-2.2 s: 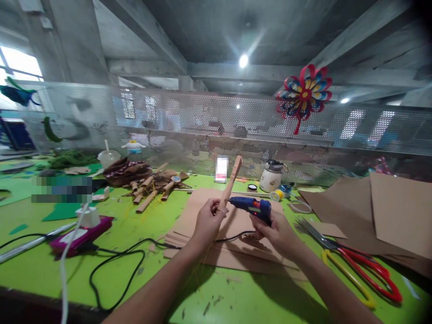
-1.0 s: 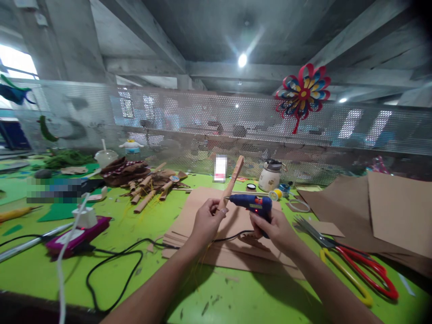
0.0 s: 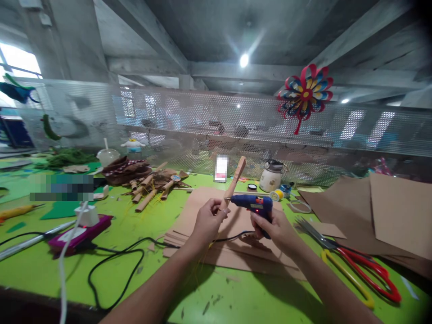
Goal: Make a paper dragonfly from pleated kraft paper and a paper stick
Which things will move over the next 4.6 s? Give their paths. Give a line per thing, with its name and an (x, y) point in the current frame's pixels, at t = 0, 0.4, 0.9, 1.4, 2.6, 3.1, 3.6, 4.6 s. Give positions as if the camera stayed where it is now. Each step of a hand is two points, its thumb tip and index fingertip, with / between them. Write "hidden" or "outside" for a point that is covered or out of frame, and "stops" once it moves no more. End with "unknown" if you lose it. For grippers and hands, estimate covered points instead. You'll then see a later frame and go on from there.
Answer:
kraft paper stick with fringed end: (231, 188) (231, 189) (231, 190) (232, 189) (220, 192) (226, 193) (230, 197) (239, 205)
blue hot glue gun: (256, 203) (256, 205) (254, 205) (254, 205) (233, 210) (237, 214) stops
pleated brown paper wing: (250, 236) (250, 236) (250, 236) (250, 236) (250, 236) hidden hidden (241, 234)
left hand: (230, 209)/(227, 206) (231, 211)/(227, 207) (231, 210)/(227, 207) (230, 211)/(227, 207) (223, 204)/(220, 203) (227, 204)/(224, 207) (231, 207)/(228, 210) (239, 228)/(236, 221)
right hand: (252, 215)/(257, 224) (254, 215)/(259, 225) (251, 216)/(254, 224) (252, 215)/(254, 224) (248, 210)/(247, 200) (253, 240)/(252, 241) (255, 245)/(254, 244) (245, 234)/(239, 229)

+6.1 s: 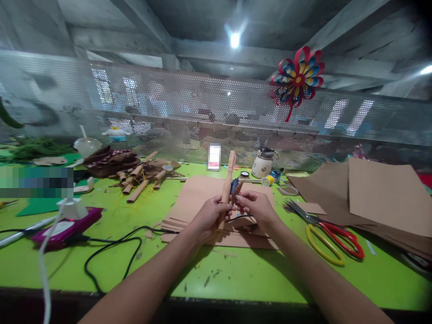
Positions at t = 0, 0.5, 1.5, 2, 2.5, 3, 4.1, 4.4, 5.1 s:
kraft paper stick with fringed end: (227, 187) (229, 187) (236, 192) (238, 192) (238, 193) (238, 193) (241, 196) (241, 196) (237, 196)
left hand: (235, 208)/(234, 202) (235, 209)/(234, 203) (234, 202)/(239, 208) (237, 198)/(241, 206) (238, 201)/(241, 208) (237, 199)/(240, 210) (239, 201)/(237, 214) (239, 200)/(237, 214) (234, 201)/(238, 212)
right hand: (236, 197)/(237, 200) (237, 202)/(238, 207) (244, 193)/(240, 193) (244, 195)/(240, 194) (245, 196)/(240, 197) (244, 199)/(239, 199) (242, 202)/(238, 202) (241, 202)/(238, 202) (248, 198)/(246, 199)

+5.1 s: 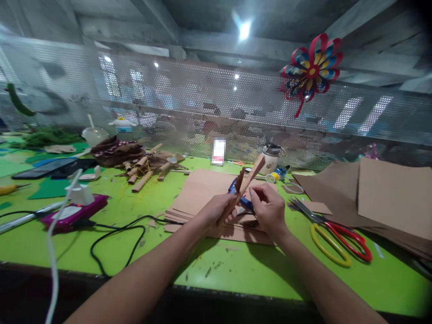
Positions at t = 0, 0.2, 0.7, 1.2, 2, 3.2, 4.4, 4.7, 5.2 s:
kraft paper stick with fringed end: (241, 191) (240, 191) (237, 189) (237, 188) (238, 187) (239, 179) (227, 174) stops
pleated brown paper wing: (240, 179) (239, 179) (231, 175) (230, 175) (231, 176) (227, 167) (217, 165) stops
left hand: (238, 195)/(242, 206) (237, 195)/(241, 205) (233, 193)/(239, 201) (233, 193)/(239, 200) (232, 192)/(237, 196) (242, 194)/(241, 194) (230, 185)/(231, 182) stops
right hand: (253, 192)/(250, 194) (256, 190)/(253, 191) (256, 191)/(253, 192) (255, 191)/(252, 194) (253, 193)/(249, 196) (251, 192)/(248, 196) (249, 195)/(246, 199) (258, 190)/(255, 195) (261, 195)/(265, 202)

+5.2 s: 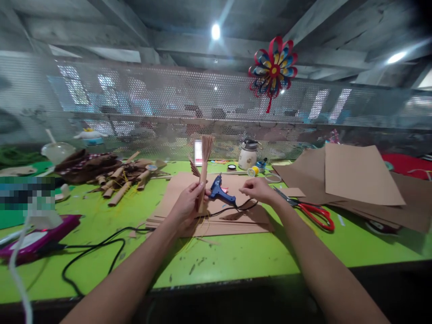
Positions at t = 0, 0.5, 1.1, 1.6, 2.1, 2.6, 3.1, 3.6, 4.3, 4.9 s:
kraft paper stick with fringed end: (203, 176) (200, 179) (200, 172) (204, 177) (208, 179) (208, 180) (207, 180) (210, 181) stops
blue hot glue gun: (219, 191) (214, 188) (233, 167) (232, 175) stops
pleated brown paper wing: (194, 169) (192, 171) (189, 166) (198, 169) (205, 166) (205, 168) (204, 168) hidden hidden hidden
left hand: (206, 185)/(208, 185) (201, 185)/(206, 185) (202, 183)/(203, 185) (203, 184)/(209, 187) (206, 187)/(213, 190) stops
right hand: (239, 190)/(244, 196) (224, 195)/(225, 193) (240, 181)/(234, 176) (241, 182)/(234, 189) (239, 185)/(237, 200) (238, 186)/(242, 202) (239, 184)/(237, 196) (242, 182)/(234, 189) (242, 182)/(235, 190) (240, 184)/(238, 197)

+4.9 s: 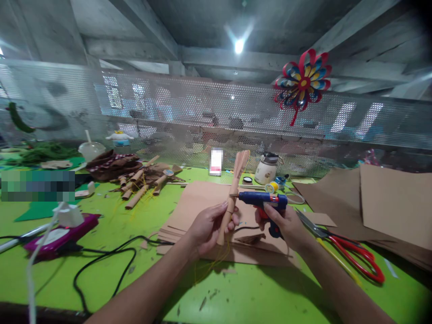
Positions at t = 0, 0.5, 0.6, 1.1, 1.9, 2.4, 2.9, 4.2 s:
kraft paper stick with fringed end: (232, 198) (231, 198) (230, 197) (230, 197) (231, 198) (231, 198) (231, 199) (212, 185)
blue hot glue gun: (266, 201) (266, 200) (267, 200) (267, 201) (266, 202) (266, 202) (267, 201) (272, 188)
pleated brown paper wing: hidden hidden hidden hidden (228, 186) (228, 188) (229, 187) (206, 174)
left hand: (229, 204)/(237, 210) (228, 204)/(235, 210) (227, 204)/(235, 210) (227, 204)/(235, 209) (228, 205)/(235, 210) (229, 206)/(235, 210) (228, 205)/(235, 211) (212, 194)/(217, 196)
right hand: (266, 206)/(261, 220) (266, 206)/(261, 217) (266, 205)/(261, 215) (264, 206)/(266, 223) (263, 206)/(264, 221) (263, 206)/(265, 223) (265, 206)/(263, 218) (264, 192)/(264, 199)

